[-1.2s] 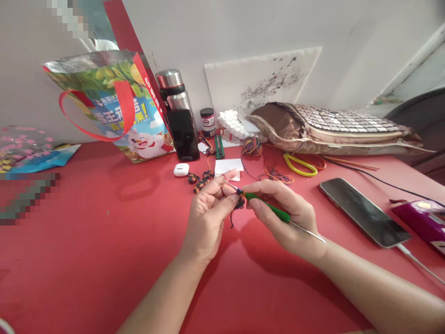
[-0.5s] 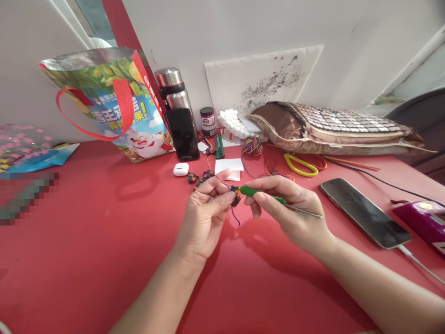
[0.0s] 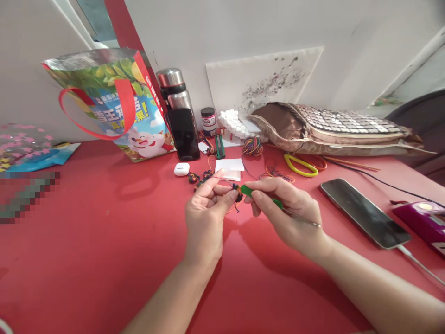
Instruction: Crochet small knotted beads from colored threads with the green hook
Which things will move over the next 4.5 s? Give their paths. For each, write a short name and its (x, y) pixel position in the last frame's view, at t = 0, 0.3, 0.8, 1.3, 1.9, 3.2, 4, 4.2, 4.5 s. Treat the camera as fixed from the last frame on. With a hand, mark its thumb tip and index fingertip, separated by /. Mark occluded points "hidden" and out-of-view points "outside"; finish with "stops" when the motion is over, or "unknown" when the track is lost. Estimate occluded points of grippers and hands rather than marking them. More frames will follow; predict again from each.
green-handled crochet hook: (267, 199) (264, 200) (263, 192) (269, 189) (274, 187) (284, 187) (265, 186) (262, 187) (258, 189)
right hand: (252, 196)/(245, 193) (250, 196)/(244, 190) (259, 189)/(251, 186) (263, 188)/(255, 183) (268, 187)/(260, 181) (280, 184)/(272, 181) (267, 178)/(258, 180) (262, 181)/(254, 181) (259, 181)/(254, 192)

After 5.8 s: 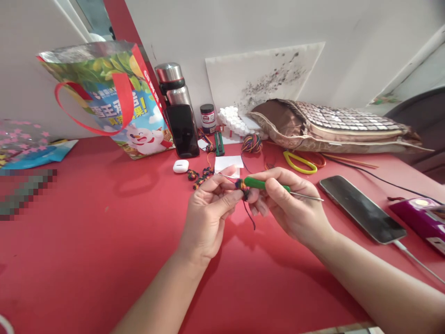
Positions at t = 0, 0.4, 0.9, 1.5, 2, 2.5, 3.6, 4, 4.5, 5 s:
green-handled crochet hook: (267, 186) (260, 188) (263, 185) (263, 184) (260, 189) (261, 190) (274, 187) (281, 185) (287, 187) (281, 186)
small multicolored crochet piece with thread: (242, 189) (235, 190) (235, 188) (234, 187) (235, 189) (234, 187) (246, 202) (244, 204) stops
left hand: (249, 191)/(236, 172) (244, 184)/(229, 167) (244, 185)/(228, 167) (245, 184)/(228, 166) (246, 184)/(222, 162) (247, 187)/(227, 164) (255, 203)/(245, 173) (254, 204)/(244, 171) (253, 201)/(243, 171) (256, 199)/(241, 169)
right hand: (266, 181)/(255, 184) (262, 179)/(250, 186) (265, 176)/(254, 184) (264, 176)/(251, 182) (258, 184)/(249, 189) (262, 186)/(247, 181) (265, 165)/(263, 190) (273, 163)/(269, 188) (278, 165)/(273, 189) (277, 163)/(268, 187)

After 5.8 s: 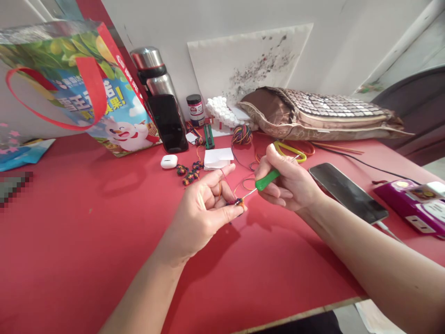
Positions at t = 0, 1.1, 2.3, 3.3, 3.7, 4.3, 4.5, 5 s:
green-handled crochet hook: (268, 177) (280, 180) (268, 200) (252, 217) (253, 213) (238, 209) (243, 215) (265, 211)
small multicolored crochet piece with thread: (239, 204) (237, 203) (224, 190) (218, 188) stops
left hand: (255, 207)/(238, 168) (251, 204)/(233, 168) (238, 190)/(218, 164) (229, 183)/(217, 159) (233, 185)/(215, 155) (236, 181)/(219, 157) (230, 181)/(213, 150) (224, 178)/(215, 148)
right hand: (266, 144)/(258, 182) (274, 150)/(265, 184) (246, 201)/(237, 202) (232, 205)/(223, 198) (233, 203)/(223, 198) (231, 205)/(218, 202) (231, 205)/(221, 201) (241, 201)/(232, 204)

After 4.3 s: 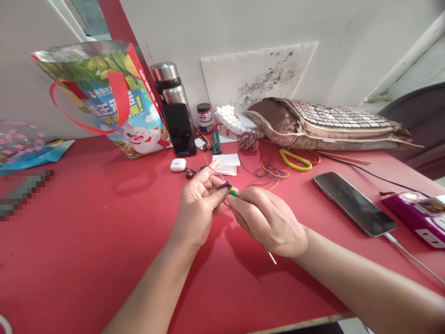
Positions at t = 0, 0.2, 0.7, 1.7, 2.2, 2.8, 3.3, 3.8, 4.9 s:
green-handled crochet hook: (245, 212) (250, 217) (272, 213) (273, 180) (267, 182) (261, 183) (265, 180) (260, 182) (263, 177)
small multicolored crochet piece with thread: (228, 188) (228, 189) (225, 188) (237, 195) (230, 188) (232, 189) (235, 186) stops
left hand: (244, 184)/(227, 161) (238, 184)/(222, 155) (232, 182)/(224, 153) (244, 191)/(240, 171) (233, 181)/(228, 174) (235, 187)/(229, 172) (241, 185)/(226, 160) (237, 182)/(229, 180) (241, 183)/(225, 155)
right hand: (239, 207)/(226, 204) (238, 207)/(229, 203) (248, 203)/(240, 205) (263, 169)/(267, 186) (263, 169)/(247, 184) (251, 180)/(249, 187) (258, 177)/(252, 177) (255, 177)/(250, 184) (255, 173)/(254, 182)

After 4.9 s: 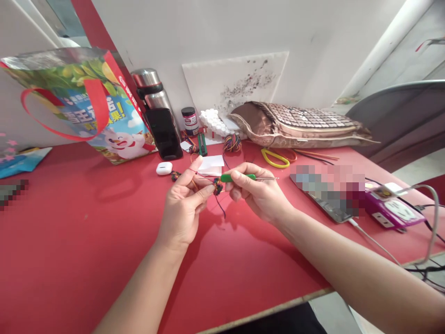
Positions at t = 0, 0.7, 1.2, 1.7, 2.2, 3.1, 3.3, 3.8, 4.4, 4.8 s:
green-handled crochet hook: (238, 177) (233, 186) (237, 180) (236, 181) (234, 181) (234, 183) (234, 185) (235, 191) (236, 188) (238, 185)
left hand: (219, 184)/(205, 158) (216, 186)/(205, 160) (220, 184)/(208, 160) (224, 187)/(208, 164) (214, 182)/(203, 164) (217, 181)/(192, 158) (217, 181)/(192, 159) (219, 180)/(186, 157) (213, 182)/(190, 158) (212, 182)/(187, 158)
right hand: (230, 174)/(232, 182) (225, 183)/(228, 191) (230, 174)/(230, 182) (232, 173)/(232, 184) (230, 175)/(230, 185) (230, 177)/(226, 183) (228, 178)/(223, 183) (226, 185)/(221, 182) (231, 183)/(224, 182) (234, 179)/(225, 180)

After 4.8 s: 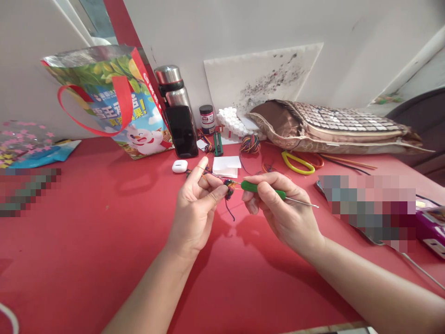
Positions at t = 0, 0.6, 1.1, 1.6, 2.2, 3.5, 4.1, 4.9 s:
green-handled crochet hook: (264, 190) (269, 189) (279, 187) (285, 188) (267, 185) (257, 188) (261, 200) (267, 192)
small multicolored crochet piece with thread: (229, 188) (227, 187) (228, 191) (227, 199) (240, 190) (233, 192) (237, 195) (232, 193)
left hand: (233, 184)/(205, 156) (231, 183)/(202, 154) (233, 185)/(203, 150) (233, 193)/(220, 155) (241, 187)/(218, 153) (243, 183)/(223, 162) (245, 187)/(208, 158) (240, 189)/(209, 154)
right hand: (259, 184)/(248, 184) (263, 182)/(253, 183) (270, 178)/(261, 183) (276, 178)/(267, 183) (265, 171)/(257, 180) (253, 179)/(246, 184) (247, 194)/(241, 190) (265, 179)/(250, 185)

